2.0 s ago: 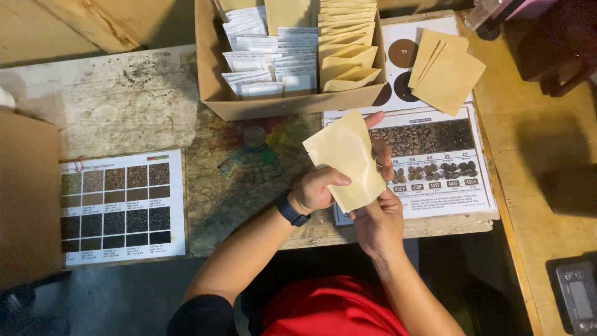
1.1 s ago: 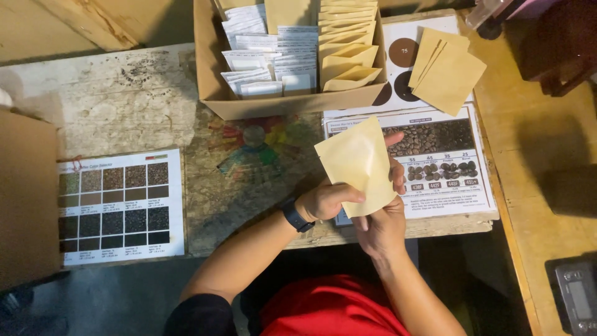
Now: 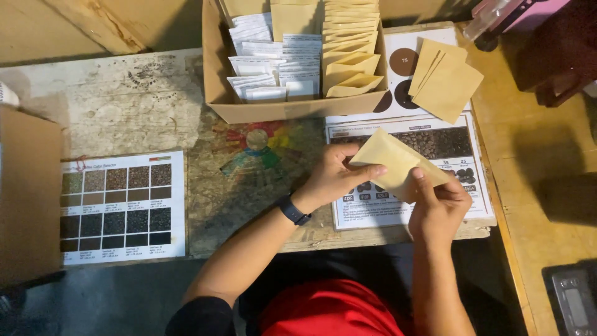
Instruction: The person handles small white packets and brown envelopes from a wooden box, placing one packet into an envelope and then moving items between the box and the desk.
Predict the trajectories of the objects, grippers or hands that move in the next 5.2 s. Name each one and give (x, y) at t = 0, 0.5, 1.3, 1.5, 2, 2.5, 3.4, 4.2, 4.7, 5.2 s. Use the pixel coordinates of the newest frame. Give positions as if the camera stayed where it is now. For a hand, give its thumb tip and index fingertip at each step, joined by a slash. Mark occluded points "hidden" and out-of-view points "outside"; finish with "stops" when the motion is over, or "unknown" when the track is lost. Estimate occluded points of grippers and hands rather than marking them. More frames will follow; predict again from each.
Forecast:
brown paper envelope: (396, 165) (401, 159) (383, 164) (377, 163) (374, 155) (398, 139) (386, 158) outside (294, 19) (295, 20)
left hand: (384, 170)/(379, 160) (381, 168)/(377, 154) (381, 162)/(377, 158) (377, 154)/(371, 157) (369, 145)/(363, 153) (376, 167)/(363, 170) (292, 43)/(292, 40) (275, 53)/(284, 60) (269, 52)/(278, 61) (286, 51)/(281, 51)
right hand: (416, 169)/(423, 172) (403, 168)/(411, 166) (386, 161)/(391, 161) (396, 157)/(392, 168) (371, 162)/(375, 165) (380, 161)/(385, 162) (405, 157)/(408, 154) outside (314, 22)/(309, 23) (299, 52)/(302, 48)

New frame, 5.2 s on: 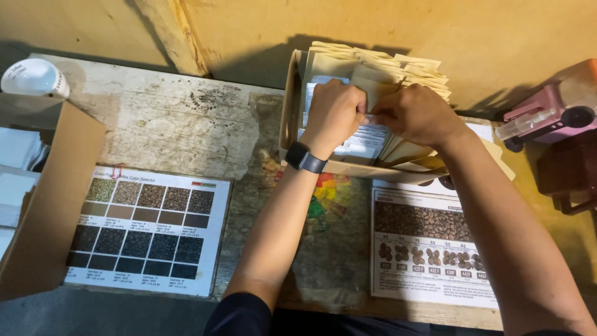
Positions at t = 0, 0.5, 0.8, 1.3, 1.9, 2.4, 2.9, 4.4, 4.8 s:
small white packet: (373, 119) (395, 98) (468, 134) (481, 236) (453, 248) (458, 249) (463, 244) (450, 244) (467, 247)
left hand: (362, 118)/(358, 117) (381, 94)/(388, 75) (444, 147)/(454, 118) (469, 228)/(480, 218) (451, 240)/(450, 232) (457, 242)/(458, 238) (451, 244)/(445, 232) (426, 239)/(427, 229) (421, 229)/(427, 219)
right hand: (374, 122)/(377, 119) (411, 91)/(414, 82) (457, 142)/(471, 141) (447, 235)/(456, 227) (438, 243)/(441, 240) (444, 243)/(447, 236) (443, 243)/(448, 233) (451, 241)/(464, 226) (478, 250)/(478, 242)

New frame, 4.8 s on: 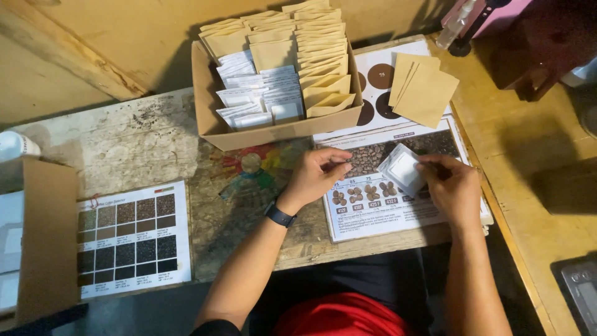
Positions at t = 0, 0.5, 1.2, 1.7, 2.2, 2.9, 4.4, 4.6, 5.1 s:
brown paper envelope: (427, 95) (428, 90) (423, 91) (418, 96) (394, 153) (357, 178) (351, 178) (348, 167) (326, 175)
left hand: (349, 166)/(352, 156) (353, 168)/(358, 160) (351, 170)/(357, 164) (351, 169)/(358, 163) (352, 172)/(352, 144) (369, 185)/(358, 179) (363, 181)/(356, 185) (348, 158)/(354, 173) (331, 157)/(343, 147)
right hand: (422, 169)/(420, 161) (410, 122)/(412, 109) (414, 119)/(417, 112) (431, 104)/(427, 101) (427, 142)/(428, 144) (356, 191)/(356, 168) (366, 187)/(360, 184) (377, 179)/(370, 179) (356, 193)/(351, 206)

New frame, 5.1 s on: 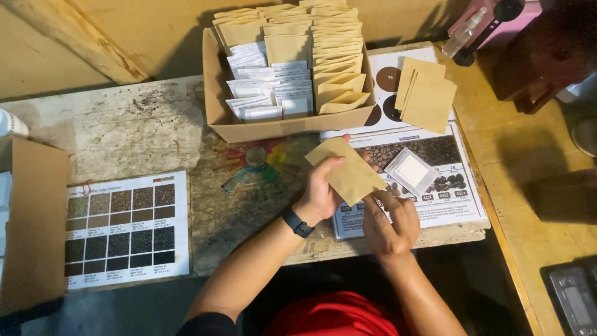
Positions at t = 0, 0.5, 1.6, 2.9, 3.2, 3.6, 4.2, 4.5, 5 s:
small white packet: (411, 171) (411, 171) (411, 171) (409, 172) (404, 186) (381, 222) (380, 214) stops
brown paper envelope: (346, 171) (347, 180) (343, 177) (332, 169) (331, 169) (333, 171) stops
left hand: (346, 154)/(357, 145) (344, 161)/(352, 130) (341, 161)/(352, 125) (329, 154)/(334, 130) (328, 154)/(334, 126) (332, 156)/(337, 124) (333, 159)/(346, 123) stops
right hand: (368, 192)/(362, 204) (366, 206)/(368, 220) (355, 211)/(356, 217) (402, 189)/(427, 169) (403, 187)/(418, 167) (386, 221)/(384, 200) (385, 215)/(396, 195) (387, 213)/(395, 195) (390, 212)/(398, 196)

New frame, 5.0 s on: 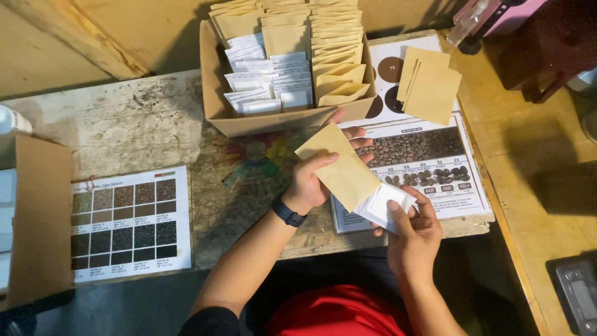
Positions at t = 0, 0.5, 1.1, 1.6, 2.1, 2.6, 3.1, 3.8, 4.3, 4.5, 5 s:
small white packet: (385, 205) (386, 204) (384, 202) (382, 205) (380, 204) (379, 207) (370, 208) (366, 206) (373, 204) (365, 206) (363, 204)
brown paper envelope: (338, 166) (339, 166) (339, 166) (339, 167) (340, 167) (343, 169) (351, 160) (351, 161) (355, 161) (346, 163) (347, 159)
left hand: (335, 155)/(346, 111) (339, 155)/(348, 111) (338, 156)/(346, 111) (338, 158)/(345, 109) (339, 160)/(345, 110) (345, 164)/(347, 109) (355, 175)/(367, 130) (360, 175)/(383, 154) (369, 190)/(389, 142) (357, 187)/(376, 128) (360, 187)/(379, 135)
right hand: (392, 206)/(401, 190) (391, 205)/(400, 189) (386, 205)/(397, 187) (367, 203)/(371, 196) (363, 206)/(366, 195) (372, 196)/(366, 194) (359, 202)/(361, 196) (366, 210)/(364, 200) (378, 203)/(373, 207) (374, 206)/(370, 198) (368, 208)/(365, 199)

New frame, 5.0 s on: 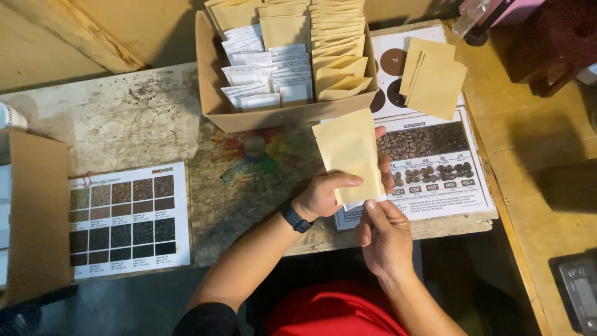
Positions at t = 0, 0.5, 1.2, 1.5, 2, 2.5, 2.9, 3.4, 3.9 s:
brown paper envelope: (349, 157) (350, 152) (358, 165) (350, 163) (353, 160) (354, 171) (351, 168) (353, 170) (352, 175)
left hand: (362, 186)/(382, 131) (367, 186)/(393, 144) (355, 181)/(380, 127) (352, 188)/(383, 127) (360, 179)/(392, 143) (338, 158)/(374, 124) (326, 143)/(362, 117) (324, 143)/(363, 117) (334, 155)/(362, 120)
right hand: (369, 206)/(366, 196) (378, 214)/(371, 186) (374, 197)/(375, 200) (369, 199)/(369, 199) (370, 220)/(365, 181) (379, 198)/(383, 225) (385, 215)/(381, 197) (383, 222)/(373, 193) (378, 236)/(369, 195)

